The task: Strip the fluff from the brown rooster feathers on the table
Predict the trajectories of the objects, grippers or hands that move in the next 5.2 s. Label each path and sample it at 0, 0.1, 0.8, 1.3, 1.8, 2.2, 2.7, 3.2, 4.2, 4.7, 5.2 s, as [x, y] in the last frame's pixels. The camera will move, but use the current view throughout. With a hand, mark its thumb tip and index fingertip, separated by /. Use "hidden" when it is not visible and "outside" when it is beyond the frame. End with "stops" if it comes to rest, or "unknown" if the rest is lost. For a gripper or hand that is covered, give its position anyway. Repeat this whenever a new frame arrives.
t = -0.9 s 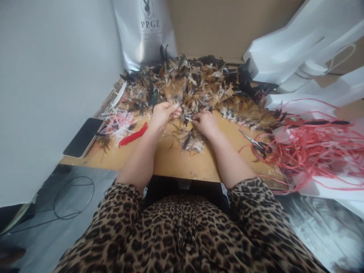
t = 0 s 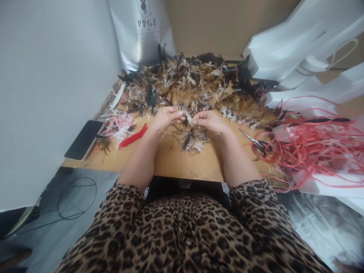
bunch of brown rooster feathers: [182, 99] [182, 99] [179, 100] [173, 95] [171, 93] [170, 93] [172, 95] [179, 101] [184, 101] [185, 103] [182, 100]
dark-tipped brown feather: hidden hidden hidden hidden hidden [183, 125] [184, 122] [184, 120] [187, 111] hidden hidden
left hand: [185, 113]/[184, 115] [186, 114]/[185, 116] [183, 112]/[183, 112] [179, 106]/[177, 109] [178, 104]/[176, 107] [177, 103]/[175, 108] [177, 105]/[176, 109] [183, 113]/[181, 116] [187, 113]/[186, 115] [187, 115]/[186, 118] [184, 111]/[182, 115]
right hand: [192, 123]/[193, 123] [192, 124]/[193, 124] [191, 115]/[191, 109] [190, 128]/[190, 129] [178, 128]/[178, 129] [184, 121]/[183, 123] [187, 119]/[186, 122] [191, 116]/[191, 120] [187, 110]/[190, 115] [187, 111]/[191, 116] [187, 112]/[188, 115]

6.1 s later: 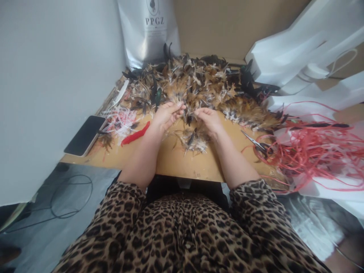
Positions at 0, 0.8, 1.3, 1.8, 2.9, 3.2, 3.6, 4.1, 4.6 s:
bunch of brown rooster feathers: [177, 93] [191, 100] [193, 101] [192, 101] [195, 100] [197, 100] [190, 98] [184, 94] [189, 101]
left hand: [184, 103]/[182, 105] [194, 112]/[194, 114] [195, 113]/[193, 116] [193, 114]/[194, 115] [198, 114]/[196, 116] [198, 116]/[197, 119] [194, 109]/[192, 113] [189, 105]/[187, 109] [191, 114]/[191, 115]
right hand: [194, 113]/[195, 115] [199, 104]/[198, 110] [194, 112]/[197, 113] [195, 108]/[196, 110] [195, 112]/[197, 116] [194, 113]/[197, 117] [207, 117]/[207, 116] [217, 128]/[215, 129] [206, 113]/[202, 113]

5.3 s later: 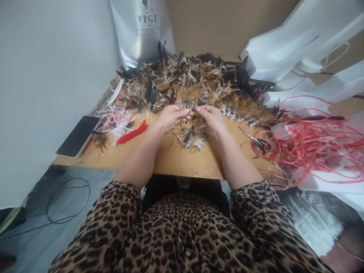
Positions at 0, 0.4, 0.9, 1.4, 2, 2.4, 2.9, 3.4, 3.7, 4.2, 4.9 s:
bunch of brown rooster feathers: [187, 96] [188, 98] [189, 100] [185, 99] [186, 100] [185, 98] [191, 99] [189, 100] [190, 101] [194, 100] [182, 93]

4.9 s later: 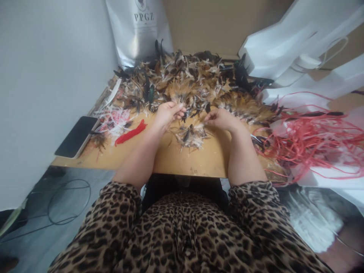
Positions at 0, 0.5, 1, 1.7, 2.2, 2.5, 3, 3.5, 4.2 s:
bunch of brown rooster feathers: [180, 91] [179, 91] [180, 92] [180, 94] [186, 98] [177, 92] [182, 93] [186, 97] [188, 98]
left hand: [185, 103]/[183, 108] [184, 102]/[182, 108] [185, 104]/[183, 109] [186, 106]/[183, 109] [190, 111]/[188, 113] [182, 104]/[182, 105] [185, 106]/[182, 108] [187, 109]/[186, 111] [191, 111]/[188, 115]
right hand: [207, 124]/[205, 123] [207, 119]/[204, 118] [205, 120]/[204, 121] [203, 118]/[203, 119] [194, 122]/[195, 121] [189, 111]/[191, 109] [190, 106]/[193, 110] [194, 104]/[195, 108] [189, 107]/[193, 110]

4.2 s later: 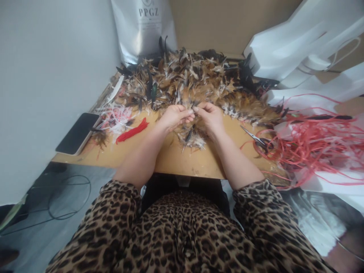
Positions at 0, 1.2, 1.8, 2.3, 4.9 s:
bunch of brown rooster feathers: [192, 97] [176, 87] [175, 87] [175, 86] hidden
left hand: [194, 111]/[191, 114] [181, 97]/[178, 101] stops
right hand: [193, 107]/[197, 110] [200, 136]/[202, 135] [201, 139]/[202, 139] [205, 129]/[206, 129] [130, 104]/[137, 105]

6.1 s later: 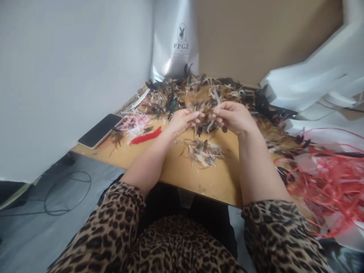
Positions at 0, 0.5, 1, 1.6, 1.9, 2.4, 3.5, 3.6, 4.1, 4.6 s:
bunch of brown rooster feathers: [197, 100] [204, 107] [203, 108] [203, 113] [202, 115] [218, 118] [205, 116] [210, 117] [203, 104] [201, 110]
thin white tie strip: [217, 98] [206, 122] [205, 121] [202, 125] [202, 133] [211, 131] [206, 132] [211, 132] [200, 116] [199, 125]
left hand: [201, 113]/[201, 116] [204, 120]/[201, 123] [202, 122]/[201, 124] [200, 127]/[199, 130] [206, 142]/[203, 145] [213, 132]/[209, 135] [204, 135]/[203, 140] [209, 136]/[207, 140] [201, 116]/[201, 118] [200, 130]/[200, 134]
right hand: [212, 111]/[216, 113] [208, 125]/[209, 127] [212, 120]/[211, 123] [211, 124]/[209, 128] [208, 131]/[208, 136] [210, 126]/[212, 127] [211, 128]/[209, 131] [212, 128]/[212, 130] [202, 115]/[205, 116] [205, 126]/[203, 129]

